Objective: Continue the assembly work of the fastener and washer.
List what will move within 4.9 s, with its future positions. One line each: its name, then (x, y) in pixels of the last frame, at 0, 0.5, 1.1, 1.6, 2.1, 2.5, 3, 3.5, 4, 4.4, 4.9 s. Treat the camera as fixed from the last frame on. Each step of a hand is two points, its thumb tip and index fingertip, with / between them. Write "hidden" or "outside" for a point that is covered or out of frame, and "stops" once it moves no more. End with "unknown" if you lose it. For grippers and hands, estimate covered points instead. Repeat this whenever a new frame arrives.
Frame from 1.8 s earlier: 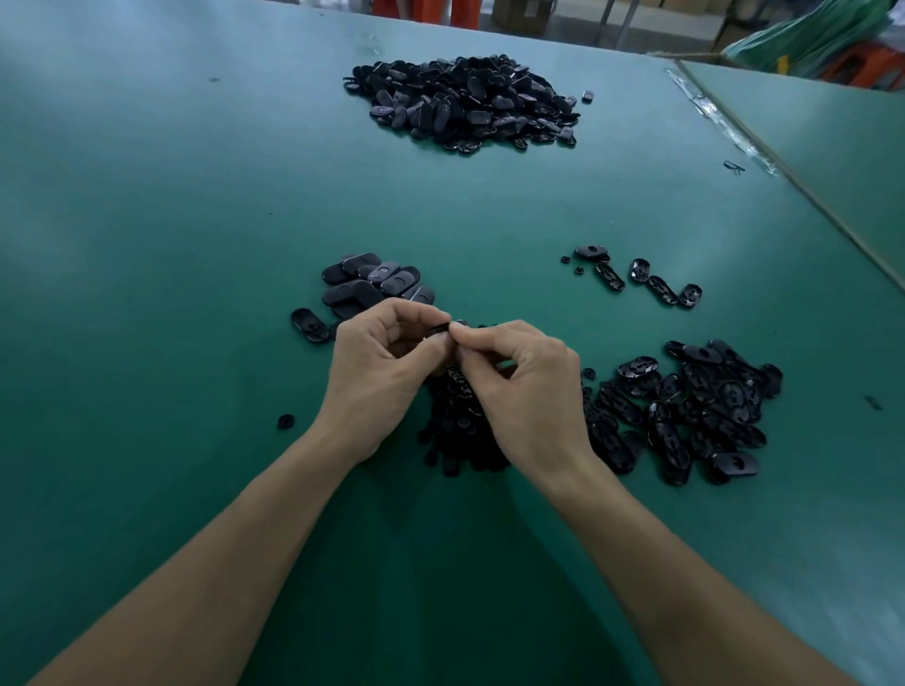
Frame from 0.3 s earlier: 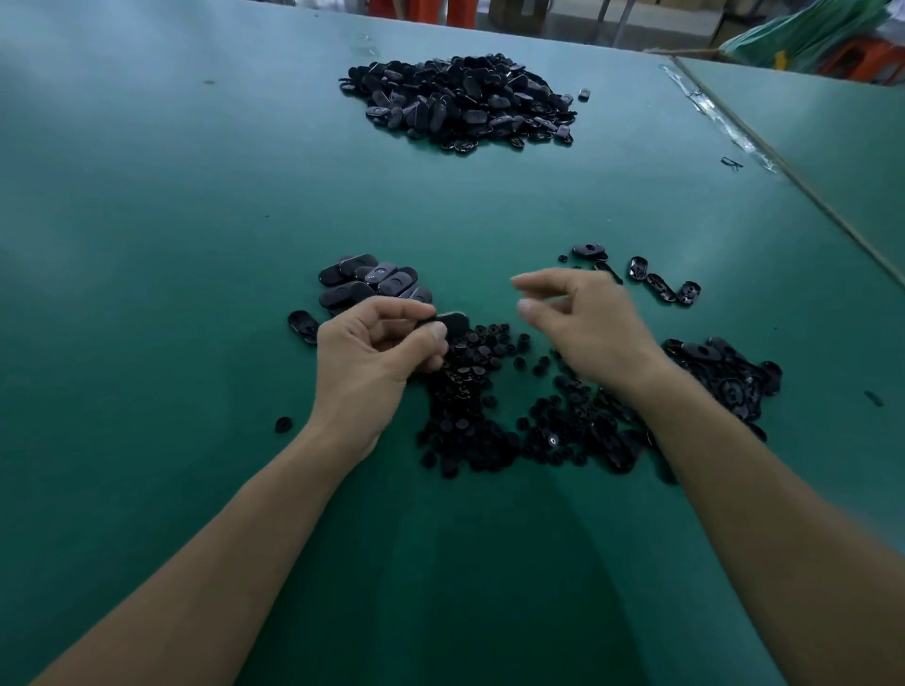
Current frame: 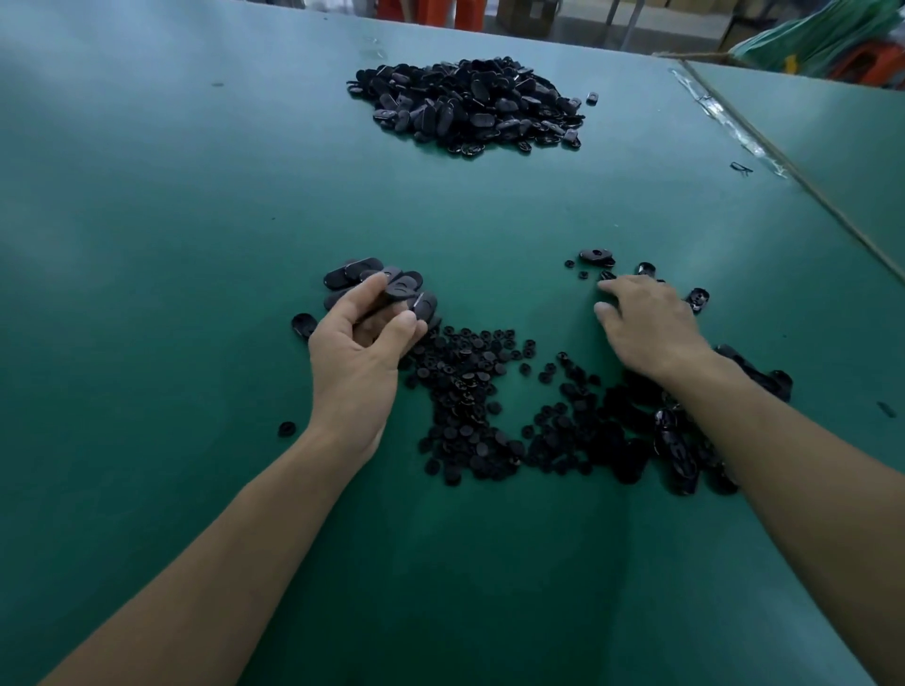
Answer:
black oval plastic fastener: (402, 287) (425, 295) (445, 287) stops
black oval plastic fastener: (607, 279) (540, 317) (468, 345) (469, 345) (434, 318) (438, 310) (462, 332) (461, 339) (452, 342) (468, 350) (472, 356)
small black round washer: hidden hidden hidden hidden hidden (518, 352) (491, 327) (474, 334) hidden hidden hidden
left hand: (407, 316)/(388, 279) (436, 324)/(425, 285) (454, 346)/(452, 333) (460, 340)/(457, 322) (432, 324)/(445, 309) (435, 327)/(445, 298) (453, 344)/(463, 311) (467, 358)/(468, 325) (457, 354)/(463, 331) (462, 356)/(468, 334) (470, 362)/(475, 342)
right hand: (604, 302)/(603, 283) (546, 319)/(538, 297) (481, 349)/(481, 338) (483, 341)/(478, 336) (520, 367)/(521, 357) (526, 339)/(521, 350) (497, 332)/(490, 328) (478, 343)/(477, 338) (466, 352)/(458, 343) (477, 353)/(471, 336) (482, 362)/(481, 353)

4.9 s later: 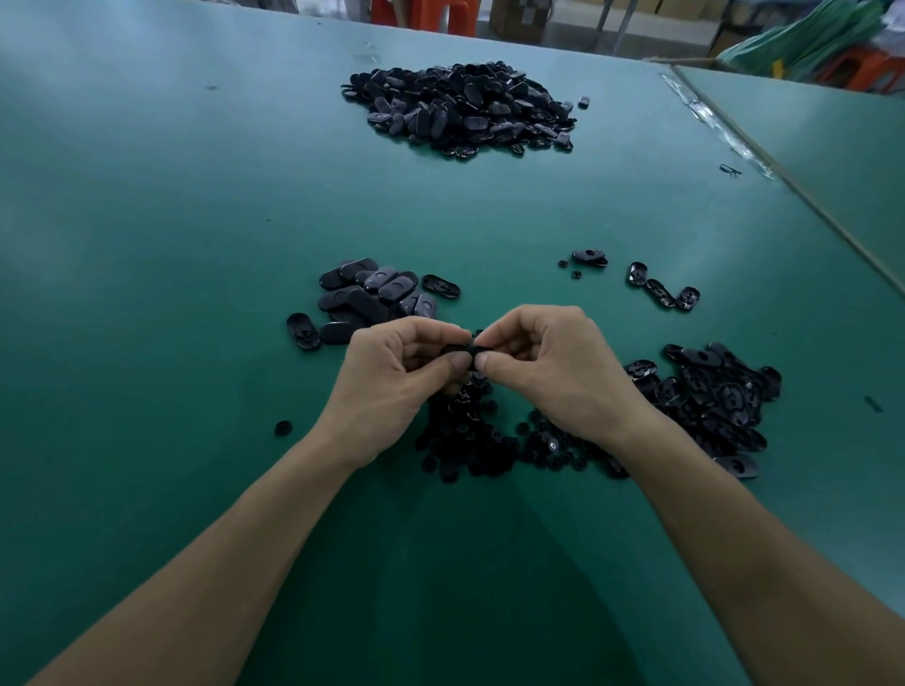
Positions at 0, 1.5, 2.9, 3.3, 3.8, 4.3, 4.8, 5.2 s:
black oval plastic fastener: (468, 352) (390, 297) hidden hidden hidden hidden hidden hidden
black oval plastic fastener: (660, 293) hidden (462, 332) (452, 325) (455, 331) stops
small black round washer: hidden hidden hidden (510, 350) (523, 342) (487, 340) (479, 332) hidden
left hand: (466, 360)/(471, 340) (412, 320)/(390, 272) (446, 342)/(448, 326) (438, 333)/(444, 315) (440, 337)/(448, 318) (448, 346)/(453, 318) (452, 349)/(456, 318) (454, 350)/(461, 321)
right hand: (478, 360)/(477, 351) (651, 307)/(638, 287) (512, 322)/(500, 310) (520, 342)/(511, 337) (535, 333)/(517, 335) (501, 337)/(490, 336) (484, 336)/(482, 329) (474, 338)/(475, 333)

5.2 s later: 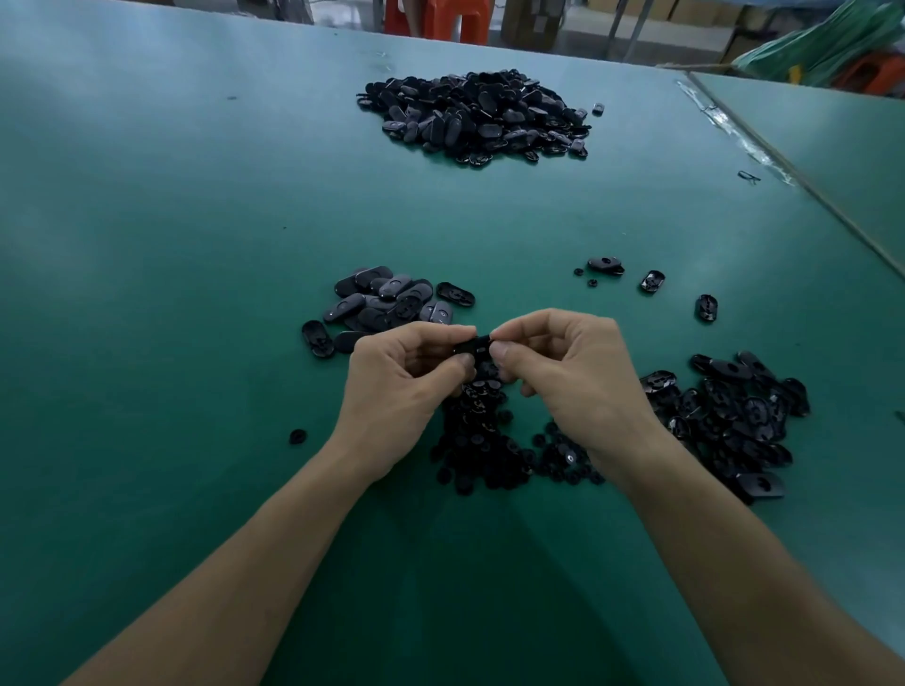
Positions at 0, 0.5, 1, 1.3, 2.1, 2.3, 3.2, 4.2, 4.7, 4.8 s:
black oval plastic fastener: (474, 347) (471, 349) (461, 346) (469, 349) (469, 356) (466, 357) (389, 301) stops
black oval plastic fastener: (706, 308) (706, 308) (706, 308) (706, 308) (706, 308) (706, 308) hidden (488, 339) (472, 335) (470, 334)
left hand: (470, 359)/(477, 330) (471, 364)/(478, 338) (464, 351)/(469, 331) (470, 359)/(472, 334) (474, 367)/(470, 348) (471, 366)/(468, 351) (424, 328)/(377, 267) (485, 360)/(480, 349) (453, 339)/(460, 321) (453, 339)/(459, 321)
right hand: (490, 348)/(492, 343) (479, 355)/(477, 350) (481, 353)/(469, 333) (482, 360)/(483, 347) (487, 362)/(486, 357) (483, 363)/(481, 356) (663, 317)/(638, 309) (490, 329)/(498, 343) (516, 358)/(515, 340) (513, 362)/(509, 355)

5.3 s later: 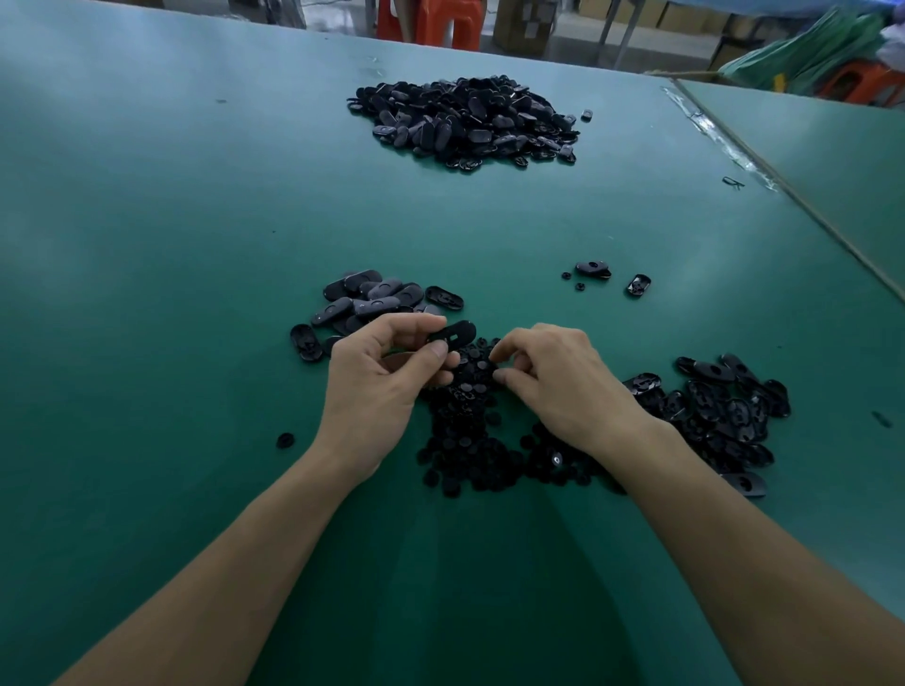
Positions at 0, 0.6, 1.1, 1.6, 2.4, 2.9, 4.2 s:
black oval plastic fastener: (452, 337) (453, 341) (452, 345) (450, 349) (445, 355) (451, 353) (380, 305)
black oval plastic fastener: (638, 286) (638, 286) (638, 286) (638, 286) (638, 286) (638, 286) (615, 304)
small black round washer: (493, 366) (492, 342) (472, 339) hidden hidden hidden hidden
left hand: (442, 344)/(445, 326) (443, 351)/(449, 329) (447, 360)/(449, 328) (453, 364)/(458, 333) (458, 364)/(460, 343) (459, 366)/(458, 339) (408, 332)/(356, 284)
right hand: (494, 364)/(491, 356) (503, 340)/(502, 341) (474, 341)/(470, 335) (465, 347)/(457, 342) (467, 353)/(451, 343) (469, 360)/(464, 348) (617, 308)/(625, 317)

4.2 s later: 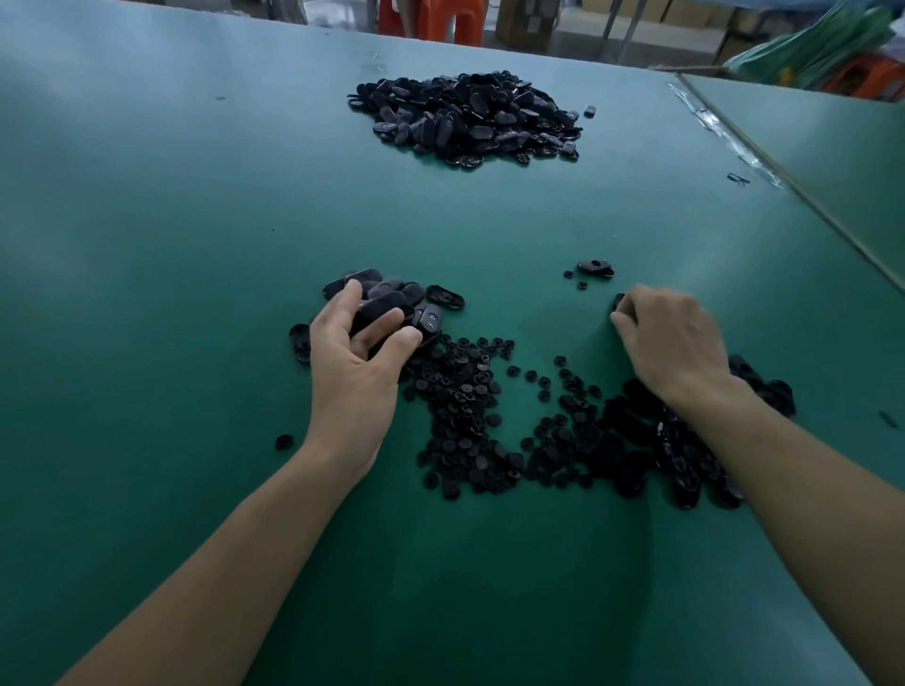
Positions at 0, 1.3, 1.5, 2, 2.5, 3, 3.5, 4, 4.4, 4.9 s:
black oval plastic fastener: (618, 303) (602, 308) (575, 314) (465, 353) (464, 348) (450, 335) stops
left hand: (408, 331)/(356, 283) (426, 340)/(432, 332) (434, 342)/(435, 328) (460, 355)/(458, 347) (447, 344)/(446, 338) (432, 336)/(431, 331) (436, 340)/(439, 325) stops
right hand: (620, 307)/(628, 316) (614, 302)/(609, 295) (567, 320)/(573, 305) (481, 354)/(479, 324) (490, 337)/(476, 331) (478, 369)/(473, 366) (493, 360)/(486, 359) (493, 362)/(490, 346) (473, 368)/(483, 360) (504, 338)/(495, 346)

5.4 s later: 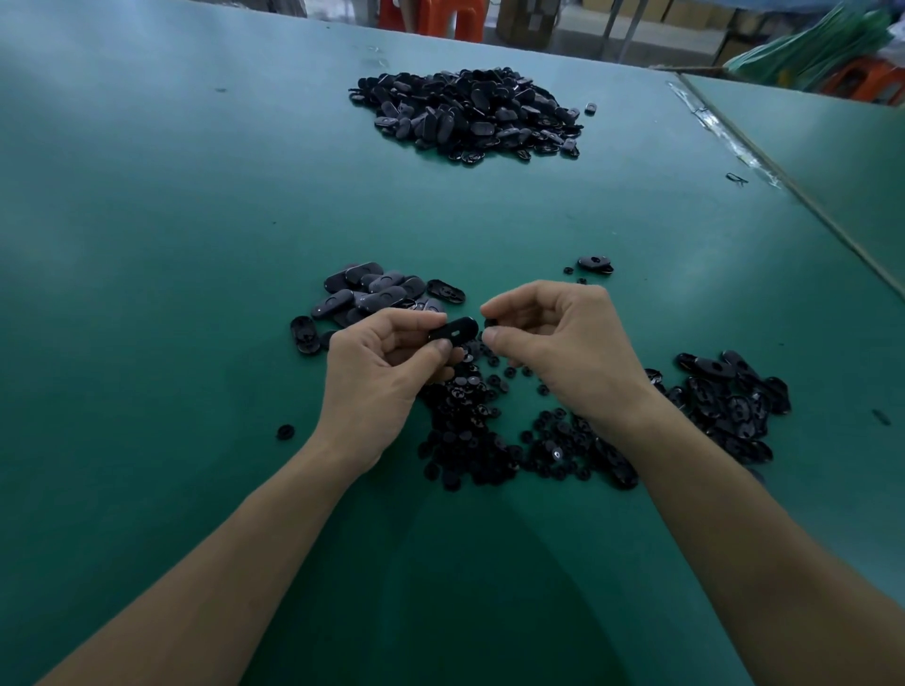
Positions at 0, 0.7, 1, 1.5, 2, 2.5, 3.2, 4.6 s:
black oval plastic fastener: (454, 332) (456, 338) (453, 342) (452, 346) (448, 346) (454, 342) (444, 333) (409, 293)
black oval plastic fastener: (595, 265) (595, 265) (595, 265) (595, 265) (595, 265) (595, 265) (595, 265) (561, 313)
small black round washer: (489, 324) (471, 335) hidden hidden hidden hidden hidden hidden
left hand: (446, 345)/(445, 326) (450, 353)/(453, 326) (459, 358)/(458, 329) (460, 359)/(459, 337) (454, 352)/(456, 340) (460, 354)/(455, 331) (444, 339)/(437, 324) (439, 337)/(437, 335)
right hand: (485, 335)/(483, 317) (473, 338)/(467, 326) (471, 337)/(459, 333) (468, 343)/(479, 342) (466, 345)/(447, 330) (474, 348)/(459, 340) (500, 304)/(483, 285) (557, 315)/(565, 304)

